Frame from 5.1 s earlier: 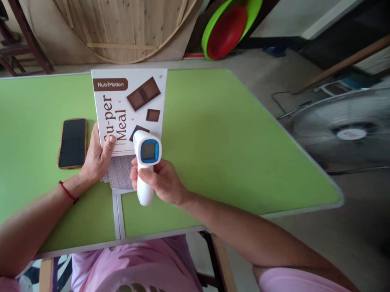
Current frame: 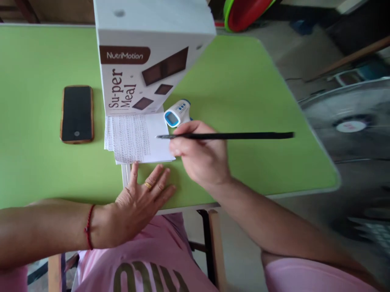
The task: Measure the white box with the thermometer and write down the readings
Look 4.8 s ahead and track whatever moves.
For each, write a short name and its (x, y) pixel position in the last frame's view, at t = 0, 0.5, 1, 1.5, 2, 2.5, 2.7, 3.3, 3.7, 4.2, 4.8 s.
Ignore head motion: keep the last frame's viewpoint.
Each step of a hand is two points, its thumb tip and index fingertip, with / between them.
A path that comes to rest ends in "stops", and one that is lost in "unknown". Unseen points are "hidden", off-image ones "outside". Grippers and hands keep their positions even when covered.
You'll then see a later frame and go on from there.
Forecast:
black pen: (225, 135) (204, 170) (198, 169) (197, 170) (199, 168) (198, 169) (198, 170) (200, 169) stops
left hand: (155, 213)/(176, 190) (155, 199)/(179, 182) (159, 198)/(176, 182) (160, 198)/(174, 182) (158, 201)/(174, 183) (157, 200)/(175, 182) (157, 201)/(175, 182) (157, 200)/(174, 183) (157, 200)/(177, 180) stops
right hand: (172, 143)/(174, 138) (159, 158)/(162, 158) (154, 159)/(159, 164) (153, 160)/(158, 165) (154, 159)/(160, 163) (155, 160)/(160, 165) (155, 159)/(162, 164) (156, 159)/(163, 165) stops

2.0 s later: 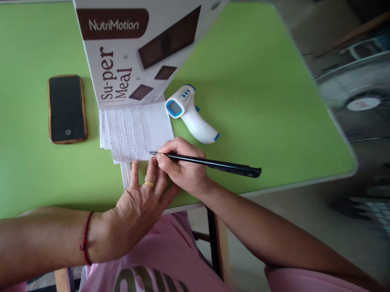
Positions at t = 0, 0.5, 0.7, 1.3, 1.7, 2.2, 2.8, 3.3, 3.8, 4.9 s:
black pen: (205, 162) (204, 163) (204, 164) (206, 163) (211, 161) (210, 161) (208, 161) (208, 162) (224, 169) (173, 163)
right hand: (156, 155)/(162, 160) (156, 156)/(162, 162) (156, 155)/(164, 161) (157, 156)/(165, 161) (161, 153)/(168, 159) (160, 154)/(168, 160) (159, 154)/(166, 159) (159, 153)/(165, 159) (174, 143)/(170, 143) (177, 109)/(194, 93)

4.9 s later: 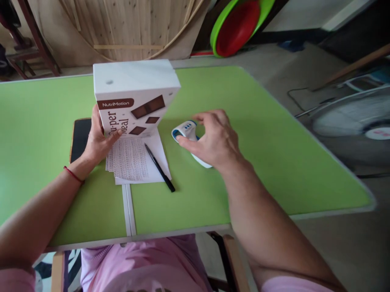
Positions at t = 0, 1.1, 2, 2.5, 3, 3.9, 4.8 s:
white NutriMotion box: hidden (135, 104) (137, 105) (137, 105) (136, 104) (129, 97) (141, 104)
white and blue infrared thermometer: (191, 140) (157, 152) (156, 152) (155, 153) (172, 151) (189, 141) (177, 147)
right hand: (175, 140)/(187, 128) (147, 155)/(147, 157) (146, 156)/(146, 157) (145, 157)/(147, 159) (156, 160)/(161, 156) (175, 143)/(186, 148) (159, 153)/(166, 150)

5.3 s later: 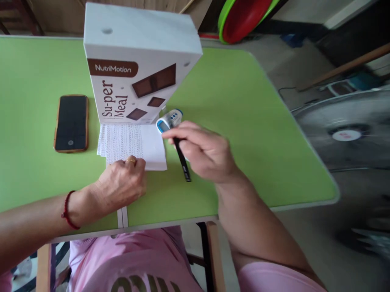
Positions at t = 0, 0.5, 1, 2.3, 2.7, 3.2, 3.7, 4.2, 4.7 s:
black pen: (182, 158) (196, 168) (196, 176) (193, 177) (193, 177) (195, 175) (195, 176) (197, 174) (198, 173)
left hand: (133, 169)/(132, 177) (147, 195)/(147, 178) (153, 236)/(148, 175) (152, 225)/(149, 174) stops
right hand: (172, 144)/(159, 141) (165, 156)/(158, 154) (152, 168)/(153, 171) (152, 167)/(154, 173) (151, 167)/(154, 173) (153, 166)/(156, 172) (153, 167)/(157, 173) (154, 165)/(159, 172) (156, 164)/(160, 171)

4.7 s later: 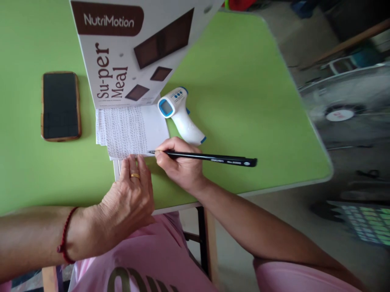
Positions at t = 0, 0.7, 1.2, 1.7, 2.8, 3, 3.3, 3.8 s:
white and blue infrared thermometer: (181, 117) (181, 117) (181, 117) (172, 109) (160, 124) stops
black pen: (203, 157) (201, 158) (183, 153) (169, 166) stops
left hand: (151, 211)/(148, 163) (150, 212)/(148, 162) (153, 174)/(142, 163) unknown
right hand: (156, 150)/(160, 158) (154, 151)/(158, 159) (161, 131)/(150, 133) (161, 119)/(158, 113) (152, 131)/(145, 128) (149, 131)/(141, 128) (149, 133)/(144, 131) (144, 141)/(148, 136)

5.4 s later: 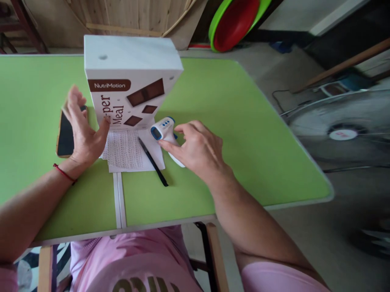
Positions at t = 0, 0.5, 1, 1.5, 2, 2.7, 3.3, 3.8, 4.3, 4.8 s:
black pen: (153, 162) (152, 137) (193, 172) (199, 184) (199, 187) (204, 186) (203, 186) (205, 184) (204, 185) (207, 184)
left hand: (108, 118)/(82, 85) (151, 225)/(145, 178) (145, 220)/(146, 180) (141, 211)/(149, 183) (140, 209)/(150, 183) (142, 210)/(148, 177) (144, 213)/(150, 177) stops
right hand: (160, 143)/(171, 137) (158, 150)/(145, 146) (165, 158)/(153, 158) (149, 170)/(151, 175) (147, 171)/(150, 177) (150, 170)/(154, 177) (151, 170)/(154, 177) (153, 170)/(156, 177) (152, 170)/(156, 178) (155, 169)/(157, 175)

